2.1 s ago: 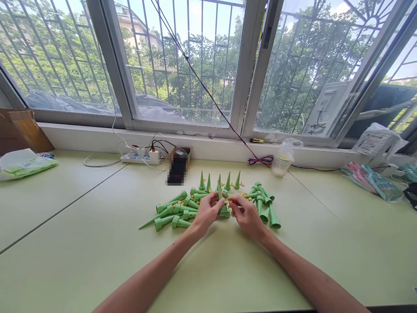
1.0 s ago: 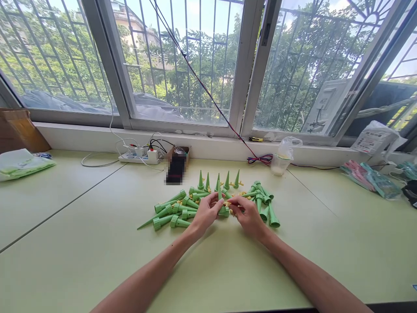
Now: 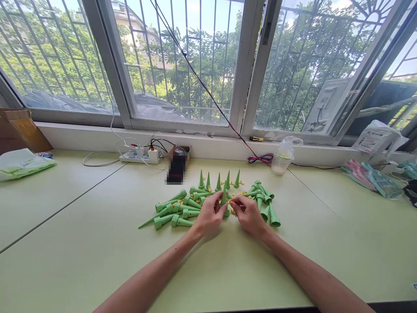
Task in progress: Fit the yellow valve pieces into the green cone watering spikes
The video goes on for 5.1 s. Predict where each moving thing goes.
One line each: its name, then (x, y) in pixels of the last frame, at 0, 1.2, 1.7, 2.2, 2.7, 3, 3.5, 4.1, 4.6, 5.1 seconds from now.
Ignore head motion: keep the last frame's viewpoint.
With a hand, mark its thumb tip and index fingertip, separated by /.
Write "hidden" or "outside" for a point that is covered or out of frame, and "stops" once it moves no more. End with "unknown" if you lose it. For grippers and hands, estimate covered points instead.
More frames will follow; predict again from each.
left hand: (230, 204)/(230, 200) (230, 209)/(231, 199) (230, 210)/(233, 198) (229, 197)/(229, 195) (225, 196)/(222, 192) (226, 197)/(224, 194) (228, 198)/(226, 192) (228, 200)/(229, 191) stops
right hand: (232, 203)/(230, 207) (235, 200)/(237, 212) (235, 198)/(240, 212) (233, 199)/(233, 206) (231, 205)/(224, 203) (228, 208)/(225, 208) (228, 209)/(227, 211) (228, 208)/(229, 213) (228, 207)/(231, 215) (230, 205)/(236, 216)

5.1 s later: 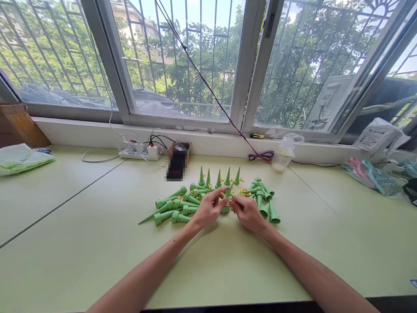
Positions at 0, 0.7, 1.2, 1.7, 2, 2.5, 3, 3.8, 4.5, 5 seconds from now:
green cone watering spike: (227, 197) (222, 199) (224, 196) (225, 197) (225, 196) (220, 202) (220, 201) (223, 203) (226, 198) (226, 197)
left hand: (229, 198)/(231, 188) (226, 194)/(224, 191) (228, 197)/(225, 193) (229, 198)/(227, 192) (229, 198)/(227, 193) (225, 192)/(223, 190) (227, 193)/(223, 192) (229, 197)/(225, 193) (230, 198)/(229, 191) (229, 196)/(229, 189)
right hand: (230, 201)/(235, 213) (228, 203)/(229, 205) (229, 204)/(232, 211) (229, 204)/(231, 212) (230, 205)/(232, 213) (229, 203)/(224, 203) (229, 204)/(225, 205) (230, 206)/(231, 212) (231, 203)/(236, 213) (228, 205)/(235, 212)

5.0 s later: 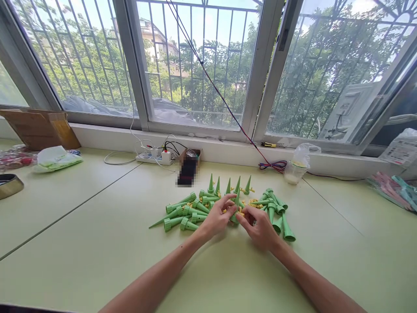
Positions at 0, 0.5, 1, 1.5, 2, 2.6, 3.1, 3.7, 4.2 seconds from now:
green cone watering spike: (236, 206) (237, 205) (238, 206) (238, 206) (235, 206) (233, 211) (231, 215) (232, 215) (228, 202)
left hand: (239, 206)/(239, 198) (243, 211)/(244, 206) (244, 213)/(241, 212) (244, 214)/(241, 212) (239, 206)/(235, 205) (236, 216)/(236, 216) (236, 217)/(238, 212) (239, 223)/(243, 214) (235, 205)/(234, 200)
right hand: (238, 215)/(245, 223) (239, 219)/(249, 225) (241, 219)/(250, 227) (242, 219)/(250, 227) (240, 211)/(245, 222) (248, 206)/(245, 207) (242, 214)/(239, 213) (244, 208)/(242, 210) (246, 205)/(244, 204)

